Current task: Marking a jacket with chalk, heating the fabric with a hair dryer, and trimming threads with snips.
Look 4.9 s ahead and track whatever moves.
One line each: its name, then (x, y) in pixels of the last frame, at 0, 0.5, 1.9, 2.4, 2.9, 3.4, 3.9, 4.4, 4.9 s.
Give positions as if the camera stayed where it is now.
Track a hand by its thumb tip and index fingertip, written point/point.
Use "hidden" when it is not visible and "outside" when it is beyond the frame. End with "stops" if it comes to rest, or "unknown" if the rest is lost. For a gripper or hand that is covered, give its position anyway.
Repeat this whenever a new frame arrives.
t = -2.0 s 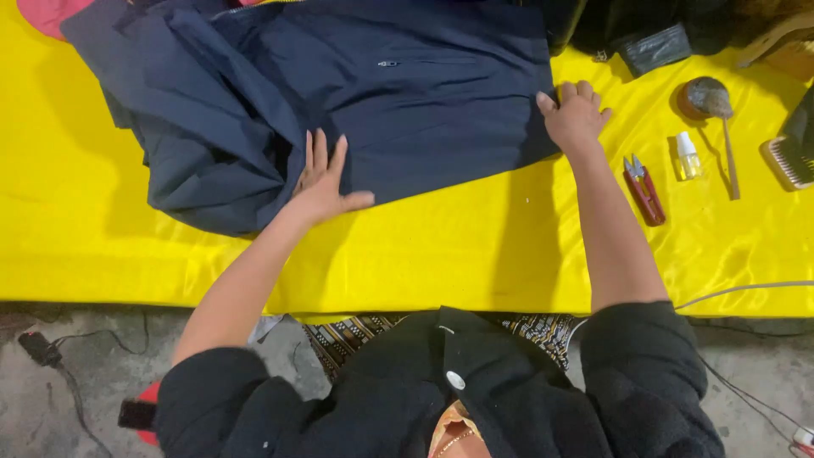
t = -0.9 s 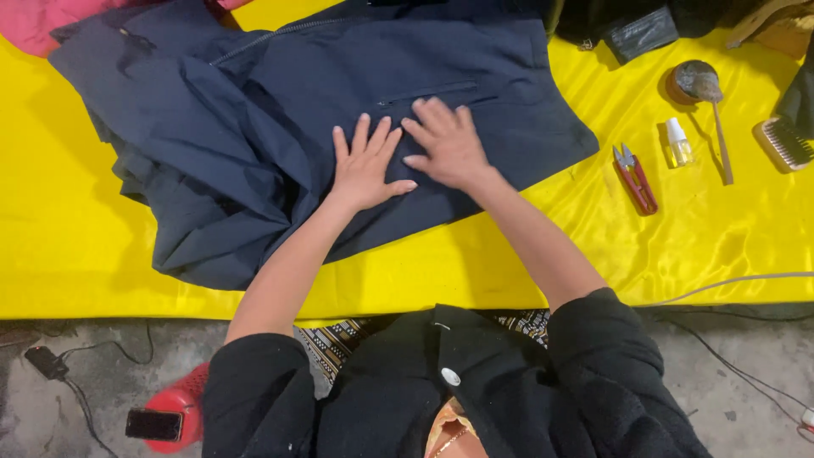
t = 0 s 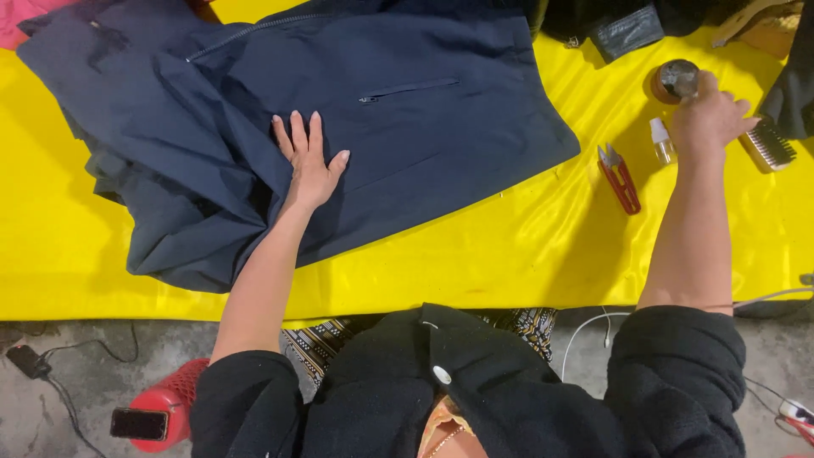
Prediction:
wooden-handled chalk dauber: (700, 97) (709, 102) (549, 143) (526, 153) (490, 158) (469, 171) (464, 145) (533, 116) (599, 153)
left hand: (345, 151)/(315, 115) (345, 152)/(316, 115) (390, 207)/(358, 137) stops
right hand: (699, 98)/(694, 76) (700, 68)/(695, 76) (527, 131)/(517, 114) (502, 144)/(489, 125) (472, 150)/(451, 132) (448, 167)/(429, 151) (435, 136)/(426, 126) (515, 98)/(502, 83) (576, 136)/(565, 119)

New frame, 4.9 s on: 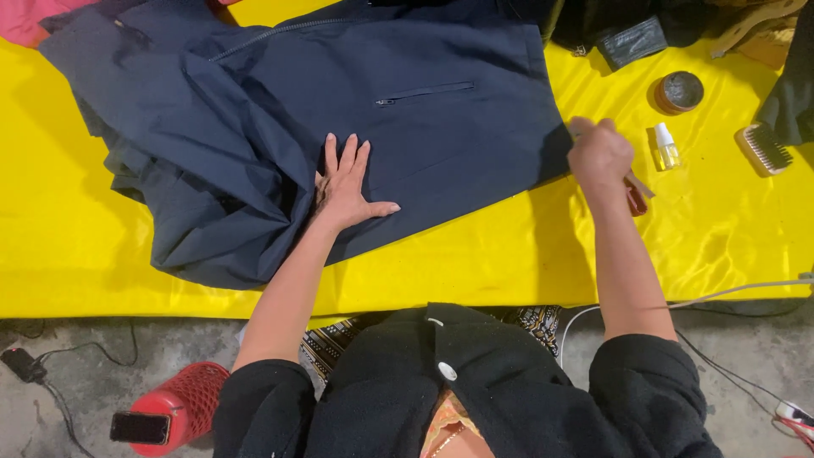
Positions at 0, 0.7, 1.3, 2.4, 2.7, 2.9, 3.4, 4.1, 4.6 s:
wooden-handled chalk dauber: (608, 158) (551, 150) (704, 119) (493, 149) (451, 160) (500, 136) (487, 164) (541, 154) (546, 129)
right hand: (583, 142)/(573, 125) (516, 135)/(509, 121) (691, 97)/(686, 85) (463, 131)/(456, 110) (421, 155)/(410, 137) (478, 118)/(472, 92) (460, 152)/(455, 138) (517, 143)/(510, 129) (519, 119)/(509, 97)

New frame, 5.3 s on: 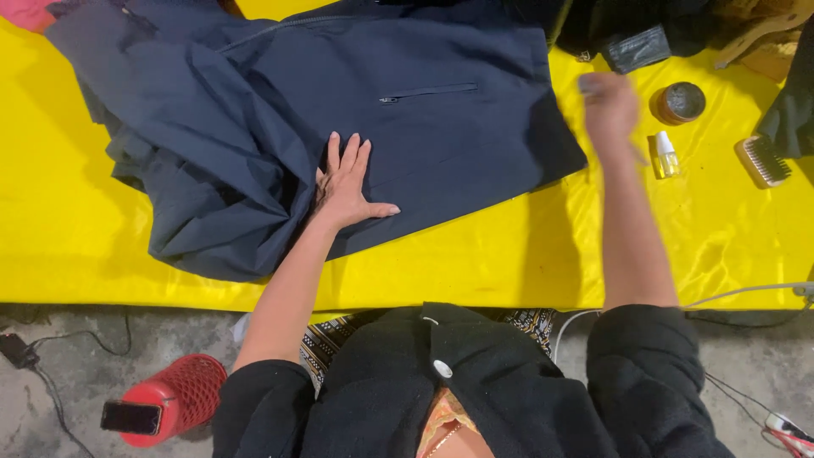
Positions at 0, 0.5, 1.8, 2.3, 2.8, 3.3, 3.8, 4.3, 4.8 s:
wooden-handled chalk dauber: (610, 120) (698, 129) (450, 159) (710, 126) (695, 132) stops
small spray bottle with white cap: (666, 154) (666, 154) (666, 154) (666, 154) (665, 148) (519, 143) (452, 149) (473, 116) (508, 113)
left hand: (396, 208)/(367, 143) (393, 208)/(364, 143) (378, 226)/(336, 159) (378, 221)/(332, 159) (380, 223)/(335, 160) (380, 226)/(345, 160) (383, 226)/(352, 162) (392, 225)/(358, 161) (391, 225)/(357, 160)
right hand: (596, 92)/(583, 81) (682, 118)/(686, 100) (420, 161)/(410, 153) (691, 98)/(697, 88) (648, 154)/(673, 143) (507, 151)/(507, 120) (442, 154)/(435, 132) (455, 117)/(464, 112) (501, 117)/(508, 100)

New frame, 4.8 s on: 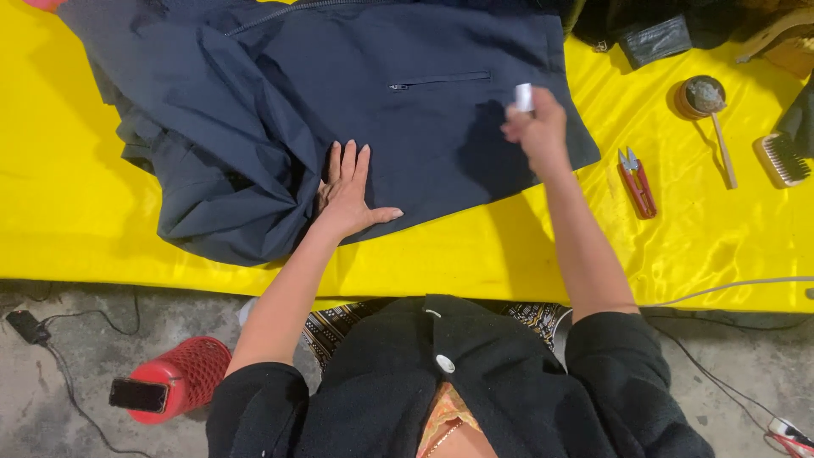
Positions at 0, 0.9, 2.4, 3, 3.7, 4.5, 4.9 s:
small spray bottle with white cap: (524, 102) (585, 92) (485, 95) (531, 96) (567, 126) (533, 128) (551, 131)
right hand: (515, 107)/(524, 90) (571, 90)/(586, 71) (467, 105)/(476, 81) (514, 97)/(521, 78) (553, 138)/(553, 107) (514, 137)/(535, 105) (537, 136)/(547, 108)

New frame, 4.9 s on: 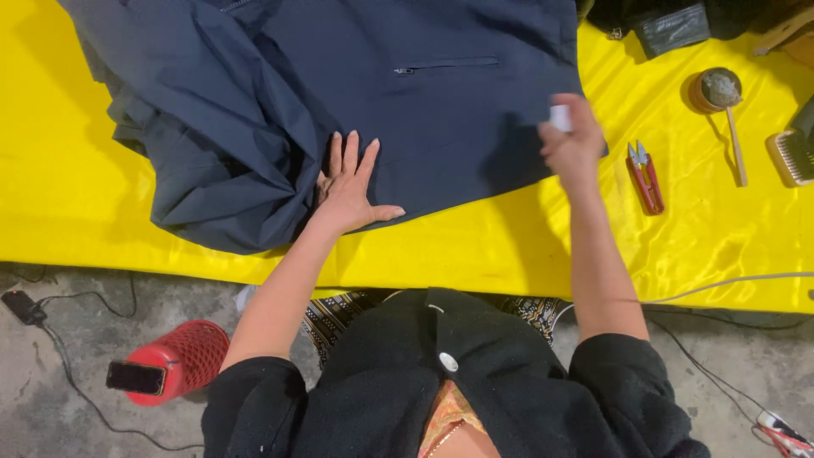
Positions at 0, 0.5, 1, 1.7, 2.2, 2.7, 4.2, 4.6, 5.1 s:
small spray bottle with white cap: (561, 122) (426, 155) (484, 102) (568, 103) (588, 70) (555, 66) (434, 172) (550, 134) (543, 122)
left hand: (400, 213)/(375, 142) (399, 211)/(375, 142) (400, 212)/(374, 140) (400, 212)/(374, 140) (401, 210)/(374, 141) (401, 210)/(374, 141) (424, 216)/(401, 149) (428, 217)/(414, 158) (428, 219)/(421, 172)
right hand: (546, 127)/(557, 96) (415, 167)/(416, 137) (468, 105)/(476, 91) (551, 91)/(560, 80) (574, 64)/(582, 58) (541, 68)/(542, 44) (421, 188)/(421, 151) (532, 132)/(544, 107) (527, 130)/(532, 101)

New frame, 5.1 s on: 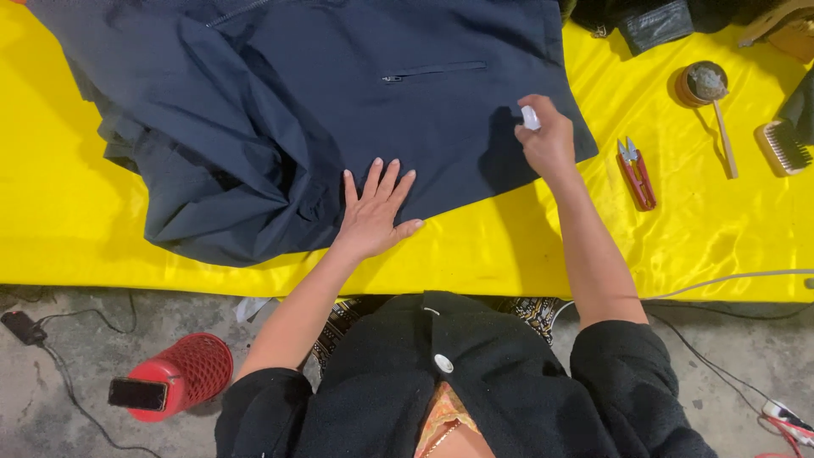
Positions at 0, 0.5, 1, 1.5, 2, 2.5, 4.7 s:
small spray bottle with white cap: (530, 121) (469, 128) (584, 88) (656, 91) (638, 135) stops
left hand: (421, 222)/(412, 175) (432, 250)/(435, 204) (420, 236)/(403, 185) (398, 222)/(401, 195) (389, 214)/(377, 174) (382, 218)/(350, 169) (391, 213)/(354, 164)
right hand: (516, 129)/(519, 100) (453, 147)/(458, 114) (576, 76)/(588, 64) (643, 81)/(644, 67) (467, 157)/(479, 121) (524, 123)/(546, 103) outside

